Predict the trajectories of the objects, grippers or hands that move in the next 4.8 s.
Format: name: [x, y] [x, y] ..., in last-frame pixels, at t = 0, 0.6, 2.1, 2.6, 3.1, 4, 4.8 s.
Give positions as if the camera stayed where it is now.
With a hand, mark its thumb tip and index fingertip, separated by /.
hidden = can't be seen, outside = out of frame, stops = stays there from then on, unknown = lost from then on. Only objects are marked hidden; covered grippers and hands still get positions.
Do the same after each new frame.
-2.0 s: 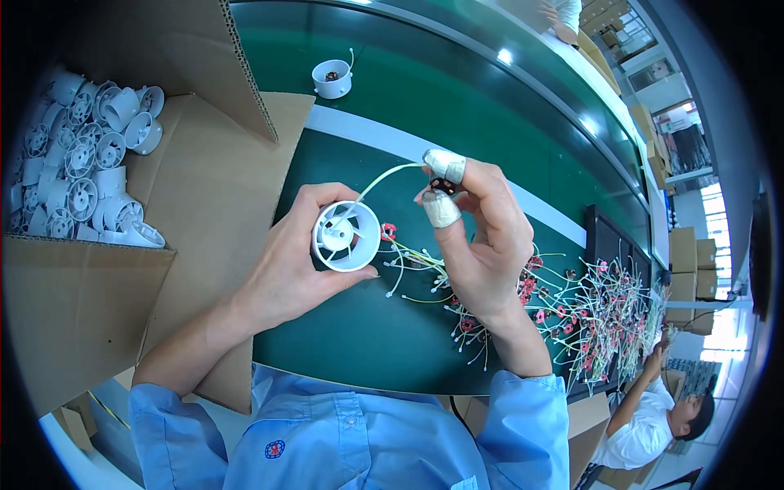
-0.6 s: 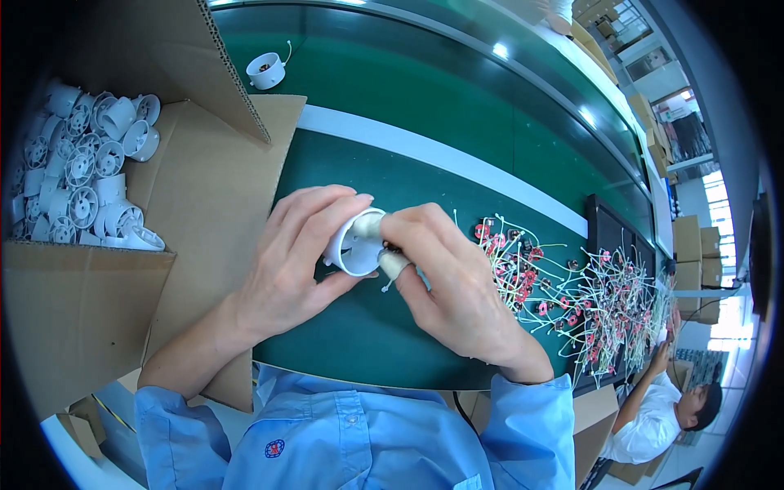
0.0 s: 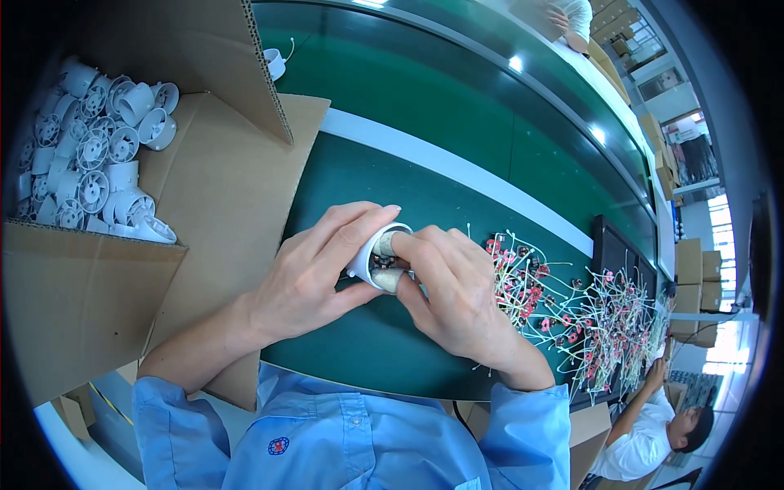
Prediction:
white plastic fan housing: [382, 256] [377, 251] [376, 46] stops
left hand: [379, 279]/[397, 209] [379, 279]/[390, 210] [363, 283]/[363, 253] [358, 289]/[355, 260] [324, 379]/[296, 358] [305, 399]/[253, 382] [303, 347]/[287, 334]
right hand: [406, 270]/[395, 246] [400, 251]/[396, 233] [73, 283]/[60, 277] [106, 270]/[80, 283] [139, 235]/[104, 236] [288, 319]/[265, 305] [409, 277]/[380, 224]

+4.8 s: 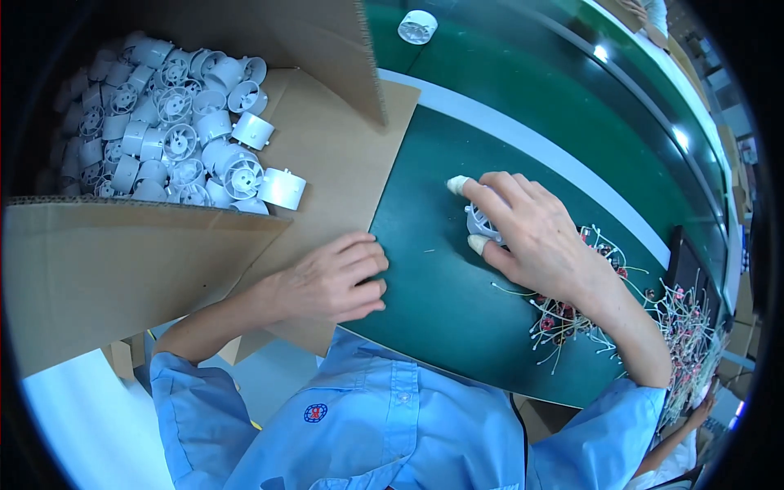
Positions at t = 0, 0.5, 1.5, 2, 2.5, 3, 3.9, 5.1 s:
white plastic fan housing: [483, 222] [471, 207] [402, 107] [450, 182] [437, 187] [432, 202] [487, 259] [451, 198]
small motor coil with wires: hidden hidden hidden hidden hidden [549, 222] [531, 205] [577, 238]
left hand: [380, 299]/[368, 285] [338, 194]/[345, 148] [407, 180]/[402, 133] [446, 220]/[446, 170] [430, 212]/[438, 183] [418, 224]/[439, 185] [475, 293]/[509, 235] [447, 230]/[460, 168]
right hand: [483, 241]/[464, 192] [470, 235]/[456, 163] [394, 99]/[387, 60] [459, 195]/[466, 137] [495, 226]/[491, 210] [545, 239]/[539, 209] [535, 217]/[520, 185] [573, 254]/[577, 206]

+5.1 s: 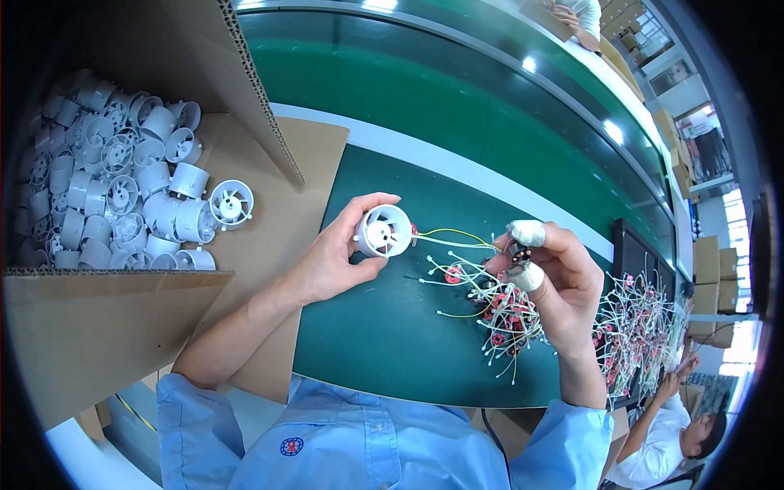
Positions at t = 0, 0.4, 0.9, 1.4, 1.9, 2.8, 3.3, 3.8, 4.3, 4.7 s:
white plastic fan housing: [385, 232] [377, 249] [378, 246] [373, 231] [377, 236] [373, 231] [370, 221] stops
small motor coil with wires: [519, 255] [510, 220] [505, 201] [490, 215] [462, 188] [432, 241] [464, 260] [473, 221] [455, 200] [448, 191]
left hand: [385, 265]/[391, 199] [393, 277]/[385, 210] [393, 278]/[385, 204] [383, 263]/[375, 197] [382, 262]/[383, 198] [391, 265]/[374, 200] [385, 254]/[375, 187] unknown
right hand: [517, 272]/[515, 222] [515, 238]/[498, 197] [507, 225]/[497, 186] [494, 230]/[483, 199] [458, 191]/[455, 174] [419, 272]/[416, 224] [474, 278]/[451, 241] [486, 234]/[467, 204] [460, 209]/[445, 188] [447, 198]/[435, 180]

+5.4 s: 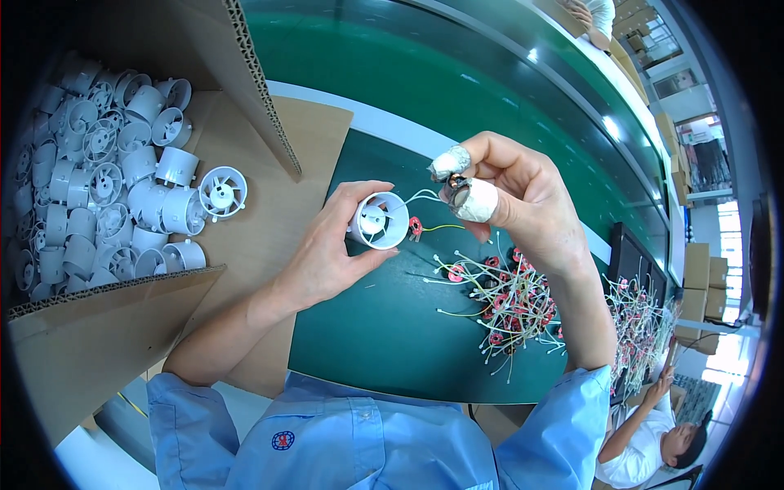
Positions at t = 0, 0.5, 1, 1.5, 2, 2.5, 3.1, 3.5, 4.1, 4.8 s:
white plastic fan housing: [383, 220] [383, 222] [376, 228] [382, 232] [393, 231] [404, 236] [403, 221] [417, 142] [380, 65] [380, 65]
small motor coil with wires: [456, 185] [437, 180] [389, 182] [414, 224] [395, 237] [402, 236] [396, 218] [390, 151] [380, 62] [380, 62]
white plastic fan housing: [222, 192] [222, 192] [222, 192] [222, 192] [222, 192] [222, 192] [222, 192] [222, 192] [225, 176] [383, 235]
small motor coil with wires: [415, 225] [415, 225] [415, 225] [415, 225] [415, 225] [415, 225] [415, 225] [415, 225] [415, 224] [528, 227]
right hand: [456, 192]/[437, 170] [433, 192]/[421, 170] [386, 200]/[374, 168] [422, 243]/[413, 210] [407, 252]/[399, 228] [409, 248]/[408, 226] [392, 233]/[399, 212] [432, 149]/[433, 134] [418, 234]/[413, 216] [535, 239]/[521, 198]

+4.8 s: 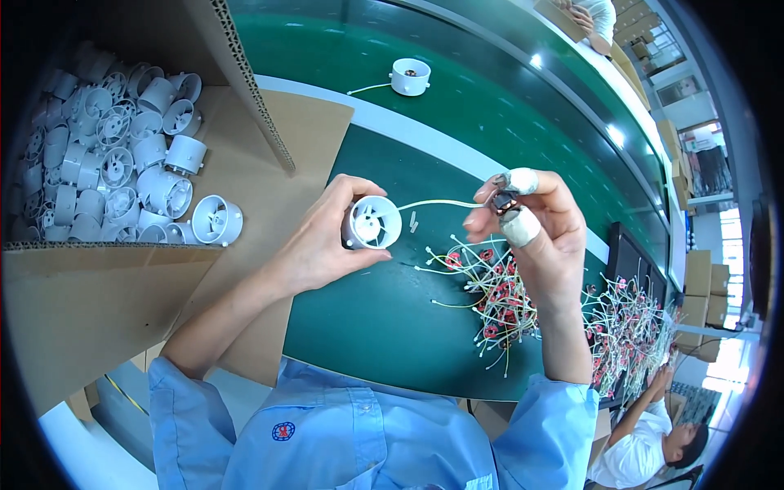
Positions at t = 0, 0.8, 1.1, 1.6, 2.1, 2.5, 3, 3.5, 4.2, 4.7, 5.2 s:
white plastic fan housing: [372, 223] [370, 221] [377, 223] [377, 239] [373, 232] [384, 224] [449, 124] [392, 71] stops
small motor coil with wires: [503, 202] [469, 224] [450, 258] [388, 239] [374, 235] [381, 224] [389, 155] [400, 78] stops
left hand: [381, 254]/[376, 194] [379, 260]/[373, 179] [382, 261]/[381, 182] [384, 268]/[385, 200] [382, 259]/[383, 201] [389, 252]/[390, 195] [359, 230]/[347, 175] [358, 265]/[372, 232] [368, 265]/[379, 240] [380, 278]/[406, 254] [358, 260]/[383, 235]
right hand: [514, 218]/[498, 179] [470, 245]/[469, 213] [442, 274]/[438, 243] [408, 254]/[397, 223] [400, 246]/[391, 223] [393, 241]/[395, 221] [471, 135]/[467, 119] [197, 189]/[148, 184] [132, 248]/[136, 238] [195, 224]/[205, 211] [435, 171]/[409, 144]

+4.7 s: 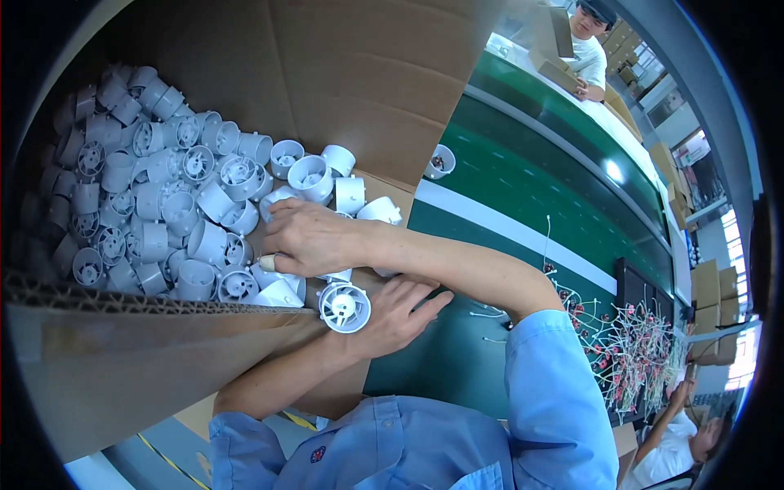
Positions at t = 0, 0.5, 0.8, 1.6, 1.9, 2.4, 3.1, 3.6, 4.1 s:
white plastic fan housing: [380, 214] [380, 214] [407, 248] [438, 284] [447, 279] [459, 284] [447, 281] stops
small motor coil with wires: hidden hidden hidden [532, 270] [561, 281] [582, 272] [553, 260] [547, 253] [519, 249]
left hand: [426, 318]/[448, 296] [411, 302]/[433, 280] [404, 278]/[415, 261] [432, 307]/[439, 275] [449, 304]/[451, 260] [459, 309]/[461, 262] [459, 311]/[450, 254] [450, 308]/[449, 254] [464, 311]/[453, 250]
right hand: [272, 266]/[278, 257] [474, 230]/[455, 211] [516, 302]/[512, 288] [537, 277]/[524, 260] [562, 286]/[552, 268] [586, 274]/[573, 241] [569, 263]/[541, 234] [562, 254]/[543, 231] [529, 249]/[512, 229]

